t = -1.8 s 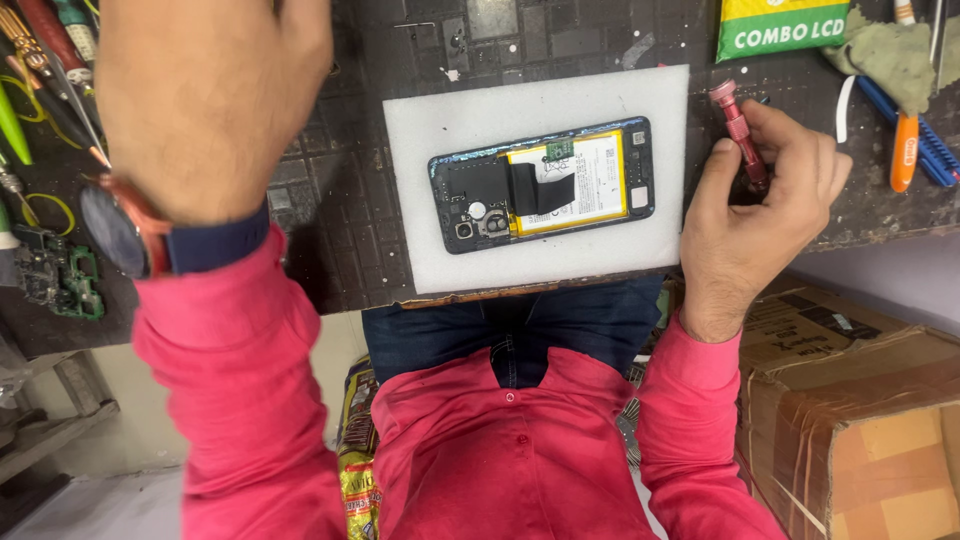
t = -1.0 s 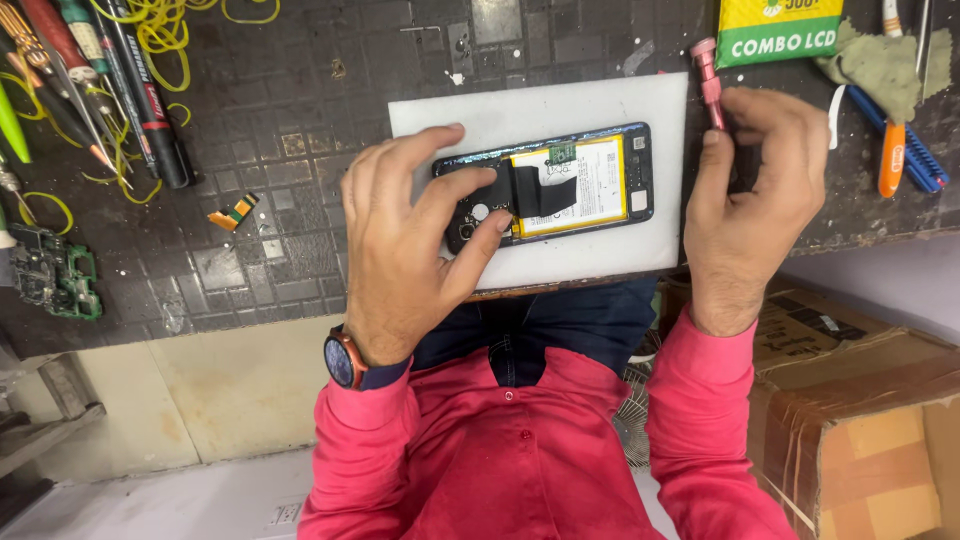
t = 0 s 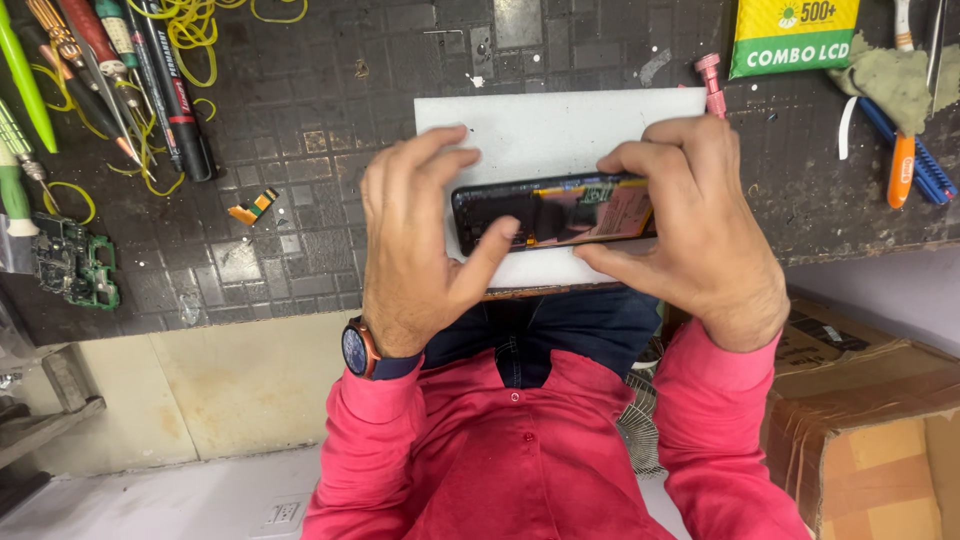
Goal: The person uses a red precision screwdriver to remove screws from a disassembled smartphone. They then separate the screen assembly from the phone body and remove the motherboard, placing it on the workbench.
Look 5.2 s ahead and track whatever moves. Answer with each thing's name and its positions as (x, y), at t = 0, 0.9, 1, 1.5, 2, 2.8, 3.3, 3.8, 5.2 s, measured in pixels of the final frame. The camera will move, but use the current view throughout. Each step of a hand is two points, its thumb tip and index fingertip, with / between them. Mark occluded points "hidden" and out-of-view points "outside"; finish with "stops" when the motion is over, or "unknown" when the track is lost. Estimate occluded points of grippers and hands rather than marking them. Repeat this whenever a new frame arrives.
smartphone body with screen and battery: (558, 212) (568, 252) (576, 254) (576, 258) (609, 156) (577, 173) (554, 184) (561, 186) (583, 153)
black phone back frame: (558, 212) (568, 264) (576, 257) (576, 258) hidden hidden hidden hidden hidden
left hand: (509, 219)/(467, 162) (523, 263)/(481, 223) (526, 265)/(449, 208) (604, 326)/(619, 315) (574, 170)/(570, 129) (635, 246)/(582, 155) (617, 252)/(560, 158) (622, 257)/(563, 161) (637, 227)/(575, 128)
right hand: (590, 250)/(616, 160) (646, 254)/(658, 254) (655, 257)/(699, 257) (721, 288)/(679, 235) (679, 287)/(680, 222) (612, 320)/(636, 261) (601, 302)/(599, 261) (601, 305)/(600, 262) (611, 270)/(609, 240)

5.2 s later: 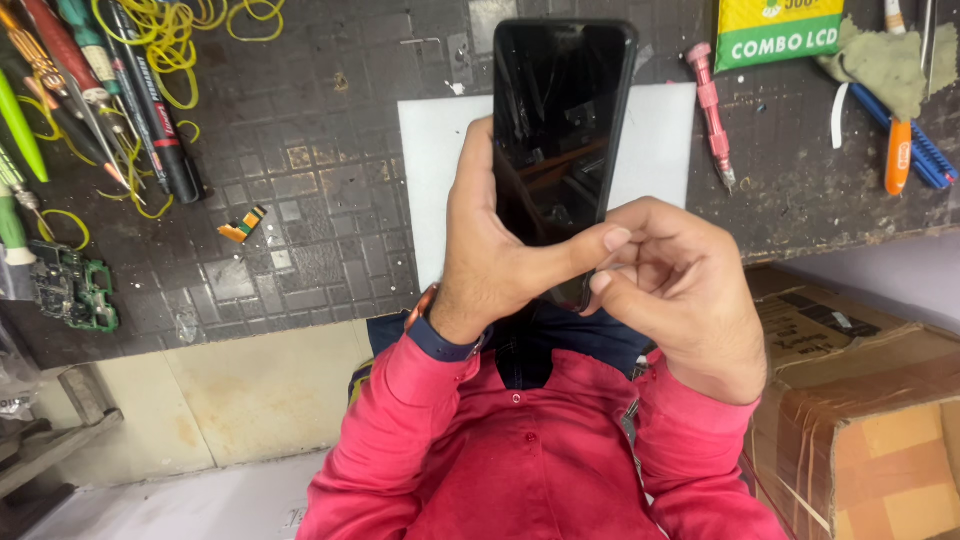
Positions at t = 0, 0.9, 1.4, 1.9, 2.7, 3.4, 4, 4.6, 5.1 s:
smartphone body with screen and battery: (558, 162) (517, 170) (538, 170) (552, 171) (566, 173) (589, 178) (683, 153) (534, 179) (515, 192)
black phone back frame: hidden hidden hidden hidden hidden hidden hidden (534, 179) (515, 192)
left hand: (616, 236)/(548, 137) (579, 234)/(514, 142) (582, 248)/(526, 146) (601, 268)/(535, 154) (601, 279)/(535, 166) (622, 277)/(556, 171) (454, 183)/(476, 99) (430, 190)/(530, 123) (450, 150)/(556, 104)
right hand: (596, 277)/(593, 247) (577, 258)/(576, 201) (594, 219)/(599, 149) (625, 139)/(649, 55) (661, 90)/(658, 95) (623, 152)/(624, 93) (723, 197)/(805, 148) (541, 290)/(585, 296) (529, 289)/(547, 294)

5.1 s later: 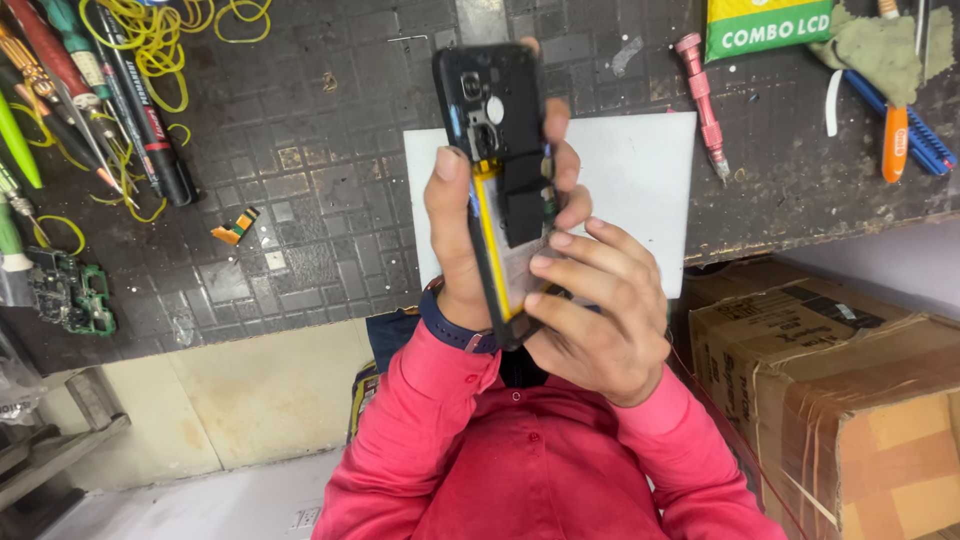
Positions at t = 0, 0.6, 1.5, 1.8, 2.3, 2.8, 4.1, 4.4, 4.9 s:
smartphone body with screen and battery: (501, 192) (511, 159) (511, 164) (511, 164) (509, 163) (507, 163) (503, 142) (501, 142) (500, 134)
black phone back frame: (501, 192) (517, 159) (515, 163) (517, 164) (514, 163) (513, 163) (517, 142) (515, 142) (514, 126)
white foam pad: (550, 210) (543, 189) stops
left hand: (433, 152)/(539, 102) (515, 95)/(496, 62) (511, 101)/(483, 45) (531, 114)/(494, 59) (519, 132)/(469, 44) (495, 136)/(464, 40) (524, 131)/(484, 45) (524, 137)/(484, 45) (523, 138)/(475, 47)
right hand: (520, 289)/(536, 293) (572, 278)/(584, 239) (567, 264)/(577, 243) (574, 289)/(568, 240) (571, 298)/(556, 232) (566, 284)/(562, 235) (551, 210)/(564, 193) (538, 201)/(546, 170) (535, 165)/(548, 163)

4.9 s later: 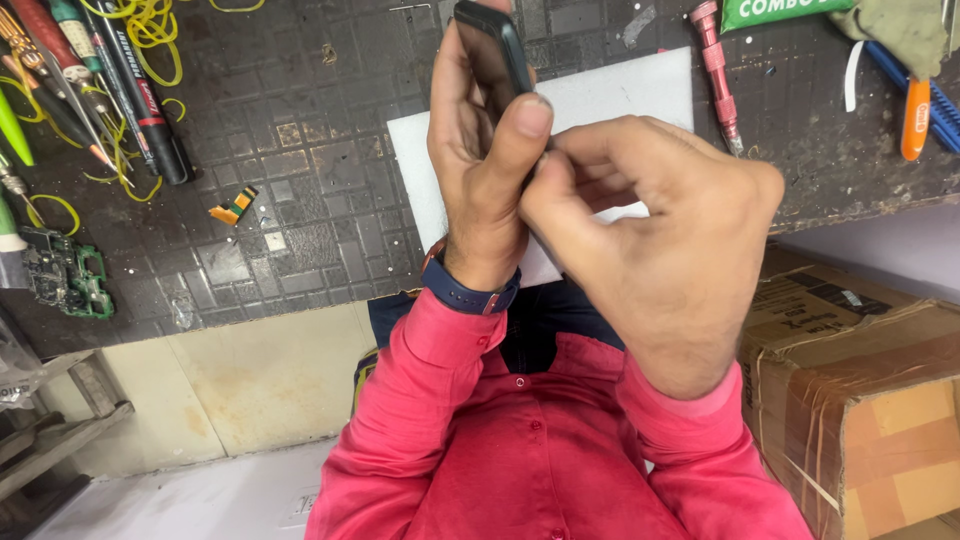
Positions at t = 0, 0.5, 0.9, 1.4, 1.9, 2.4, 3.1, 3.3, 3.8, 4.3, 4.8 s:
smartphone body with screen and battery: (507, 112) (489, 158) (485, 158) (478, 155) (474, 156) (470, 156) (400, 183) (386, 190) stops
black phone back frame: (522, 105) (522, 120) (526, 112) (552, 108) (570, 101) (590, 106) (626, 136) (626, 138) (619, 101) stops
tiny black phone part: hidden hidden hidden hidden hidden hidden (512, 127) (512, 127) (512, 127) (570, 103) (631, 77)
small black camera module: hidden hidden hidden hidden hidden hidden (337, 154) (315, 166) stops
left hand: (531, 117)/(482, 24) (460, 114)/(493, 43) (430, 115)/(509, 107) (415, 114)/(512, 74) (402, 114)/(477, 61) (401, 113)/(479, 27) (277, 203)/(376, 33) (282, 224)/(342, 46) (277, 219)/(342, 46) (269, 219)/(344, 47) (263, 210)/(352, 49)
right hand: (544, 144)/(558, 142) (550, 147)/(564, 141) (560, 127)/(574, 134) (612, 95)/(617, 99) (619, 93)/(625, 75) (649, 77)/(642, 64) (681, 120)/(675, 111) (669, 129)/(686, 116) (564, 163)/(590, 129) (515, 131)/(525, 123) (640, 104)/(649, 94)

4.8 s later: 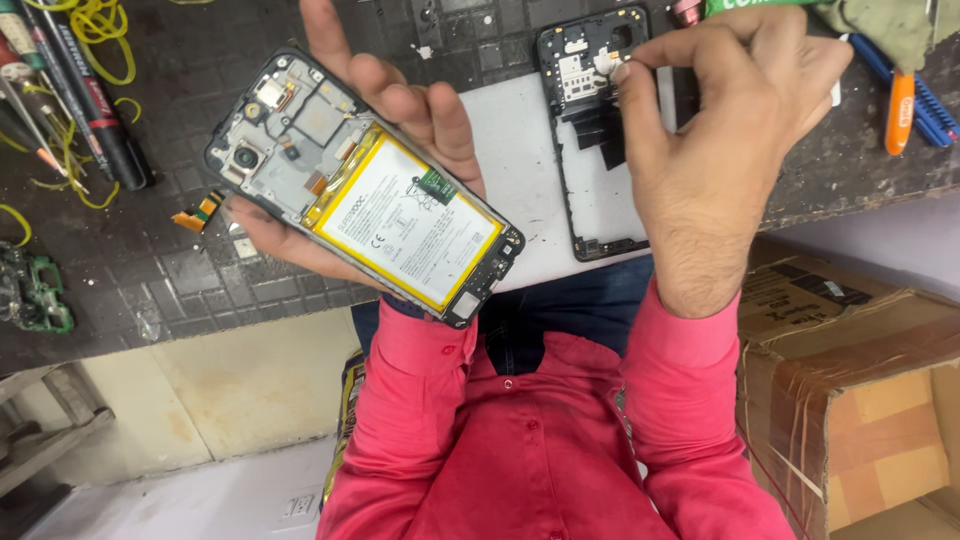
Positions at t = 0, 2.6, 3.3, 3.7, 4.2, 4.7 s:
smartphone body with screen and battery: (365, 187) (387, 178) (451, 152) (590, 138) stops
small black camera module: (290, 152) (311, 137) (399, 128) (514, 143) (513, 141) (503, 149)
left hand: (234, 206)/(326, 31) (239, 191)/(345, 6) (305, 172)/(400, 32) (298, 184)/(350, 119) (293, 192)/(334, 167) (323, 203)/(352, 199)
right hand: (633, 90)/(642, 80) outside (563, 226)/(572, 198) (720, 93)/(690, 94) (719, 95)/(696, 99) (701, 92)/(684, 99)

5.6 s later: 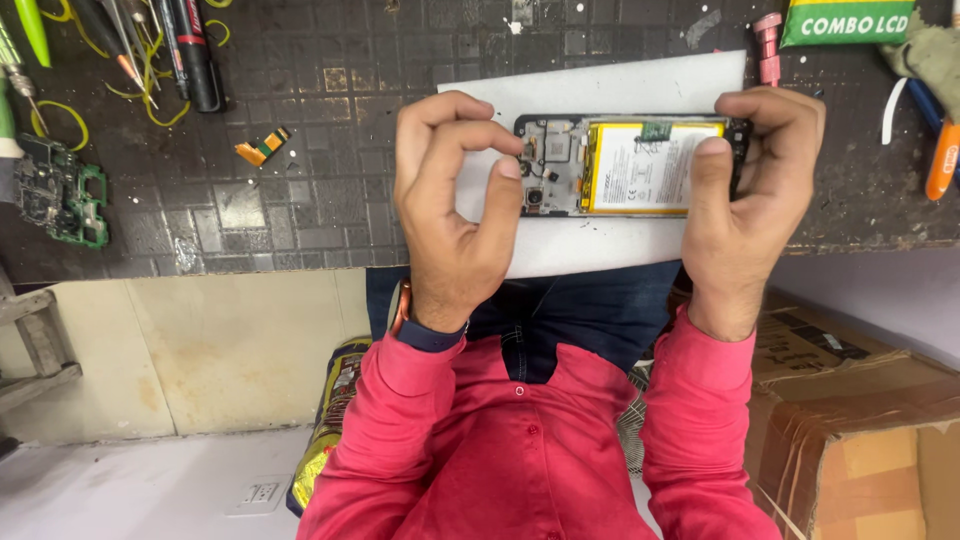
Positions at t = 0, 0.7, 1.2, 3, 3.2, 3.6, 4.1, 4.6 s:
smartphone body with screen and battery: (630, 166) (610, 165) (612, 162) (612, 162) (612, 162) (612, 162) (615, 181) (600, 149)
left hand: (499, 166)/(503, 156) (472, 188)/(513, 150) (469, 194)/(507, 153) (470, 195)/(505, 159) (465, 196)/(497, 158) (463, 194)/(494, 160) (452, 197)/(476, 155) (452, 156)/(450, 133)
right hand: (708, 130)/(726, 115) (650, 162)/(674, 147) (548, 179)/(558, 173) unknown

